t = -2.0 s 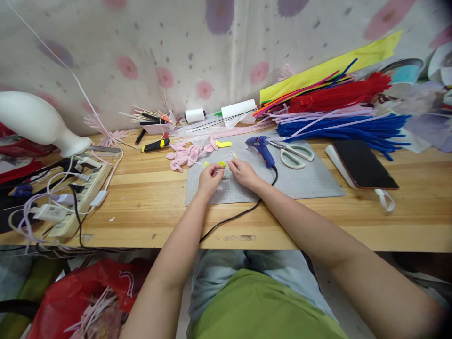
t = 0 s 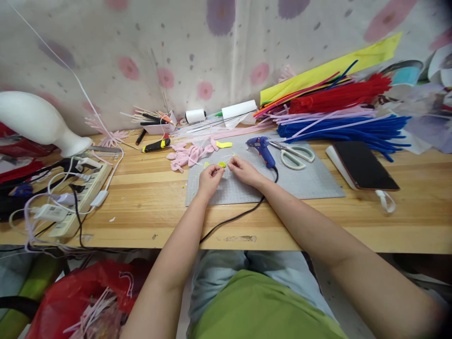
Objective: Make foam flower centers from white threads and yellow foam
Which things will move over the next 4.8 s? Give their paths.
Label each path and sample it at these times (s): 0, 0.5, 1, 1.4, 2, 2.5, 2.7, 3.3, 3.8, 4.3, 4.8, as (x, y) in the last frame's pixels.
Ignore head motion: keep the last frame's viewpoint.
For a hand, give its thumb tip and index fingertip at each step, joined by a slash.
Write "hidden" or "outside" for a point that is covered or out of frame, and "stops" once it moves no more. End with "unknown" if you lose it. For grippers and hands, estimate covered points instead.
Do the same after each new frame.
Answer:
white-handled scissors: (292, 153) (292, 153) (292, 153) (292, 153) (292, 153) (292, 153) (292, 153) (290, 153) (328, 159) (250, 167) (240, 168)
small bunch of white threads: (222, 169) (222, 169) (227, 170) (231, 171) (230, 167) (228, 168) (224, 170) (216, 171) (208, 169) (212, 168) (210, 165)
left hand: (224, 169)/(223, 173) (224, 169)/(223, 173) (207, 157)/(204, 150) (239, 169)/(235, 168) (232, 167)/(230, 168) (231, 166)/(228, 168) (225, 165)/(223, 166) (217, 165)/(216, 167) (205, 163)/(203, 163) (213, 162)/(210, 166) (214, 162)/(212, 164)
right hand: (228, 164)/(232, 169) (228, 163)/(233, 170) (228, 159)/(236, 171) (229, 159)/(238, 172) (234, 160)/(240, 167) (230, 164)/(233, 166) (261, 170)/(268, 171) (292, 158)/(302, 152) (326, 166)/(326, 164) (250, 175)/(256, 166) (239, 173)/(247, 166)

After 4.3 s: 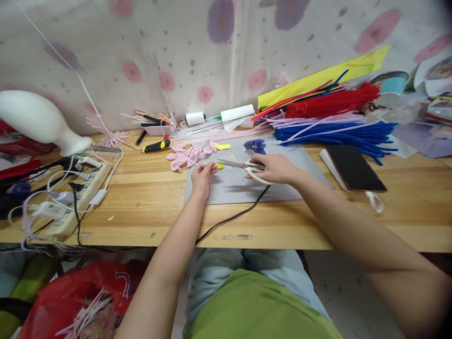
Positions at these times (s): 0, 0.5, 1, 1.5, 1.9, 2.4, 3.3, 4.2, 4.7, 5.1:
white-handled scissors: (247, 168) (238, 169) (238, 168) (238, 168) (241, 165) (250, 165) (238, 165) (238, 166) (241, 163) (243, 165)
right hand: (248, 176)/(253, 168) (238, 174)/(245, 168) (237, 174)/(246, 169) (237, 173)/(245, 169) (239, 170)/(248, 167) (248, 171)/(255, 165) (241, 172)/(248, 165) (243, 170)/(248, 163) (243, 167)/(250, 162) (246, 171)/(251, 164)

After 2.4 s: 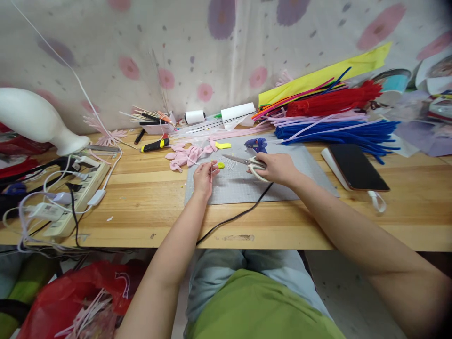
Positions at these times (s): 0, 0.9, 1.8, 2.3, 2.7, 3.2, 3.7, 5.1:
white-handled scissors: (251, 165) (240, 165) (240, 165) (243, 163) (245, 165) (244, 166) stops

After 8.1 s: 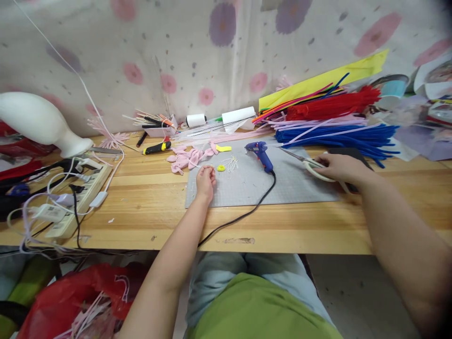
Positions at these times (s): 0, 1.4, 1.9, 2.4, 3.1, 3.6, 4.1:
small bunch of white threads: (212, 170) (214, 170) (221, 172) (228, 173) (224, 170) (222, 168) (215, 167)
left hand: (213, 169)/(211, 169) (216, 171)/(216, 170) (207, 169)/(200, 165) (229, 173)/(227, 174) (226, 169)/(223, 173) (223, 168)/(223, 169) (216, 165)/(218, 165)

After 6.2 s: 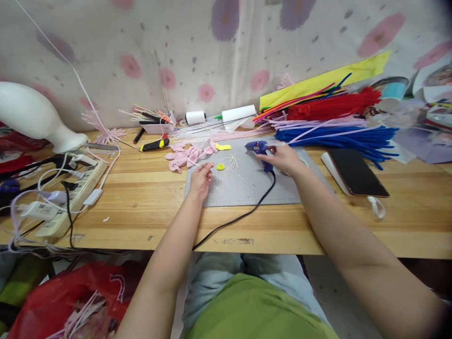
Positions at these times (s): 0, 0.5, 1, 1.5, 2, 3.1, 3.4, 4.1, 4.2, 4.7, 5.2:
blue hot glue gun: (261, 150) (251, 158) (246, 161) (245, 162) (245, 162) (262, 149) stops
small bunch of white threads: (213, 166) (214, 167) (215, 167) (215, 167) (215, 168) (214, 166) (220, 167) (221, 167) (221, 167) (224, 169) (225, 171)
left hand: (214, 163)/(212, 164) (216, 165)/(212, 167) (218, 165)/(215, 166) (217, 165)/(215, 167) (217, 166)/(214, 168) (216, 163)/(213, 165) (222, 165)/(220, 166) (220, 162)/(222, 168) (222, 163)/(220, 166) (225, 165)/(224, 170) (223, 165)/(224, 178)
right hand: (256, 157)/(269, 156) (245, 166)/(247, 171) (241, 169)/(245, 174) (240, 171)/(245, 174) (240, 171)/(246, 175) (266, 151)/(272, 163) (229, 169)/(228, 168) (232, 169)/(233, 172) (231, 170)/(233, 173) (232, 170)/(232, 172) (235, 171)/(234, 169)

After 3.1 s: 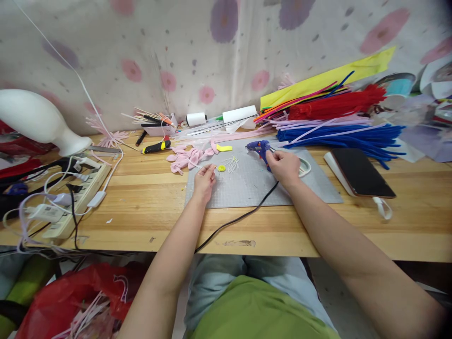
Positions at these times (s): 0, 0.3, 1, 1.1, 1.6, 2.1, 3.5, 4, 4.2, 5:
small bunch of white threads: (215, 168) (220, 168) (221, 168) (222, 168) (224, 170) (226, 172) (230, 174) (229, 162) hidden hidden
left hand: (216, 164)/(214, 166) (223, 166)/(220, 168) (221, 163)/(222, 170) (223, 164)/(220, 168) (225, 166)/(224, 171) (223, 166)/(224, 180) (233, 173)/(228, 176) (232, 164)/(228, 159) (226, 157)/(228, 155) (230, 166)/(227, 163)
right hand: (267, 152)/(273, 164) (229, 170)/(229, 170) (232, 170)/(233, 174) (231, 171)/(233, 174) (232, 172)/(232, 173) (235, 173)/(235, 170) (241, 168)/(239, 165) (244, 165)/(244, 166) stops

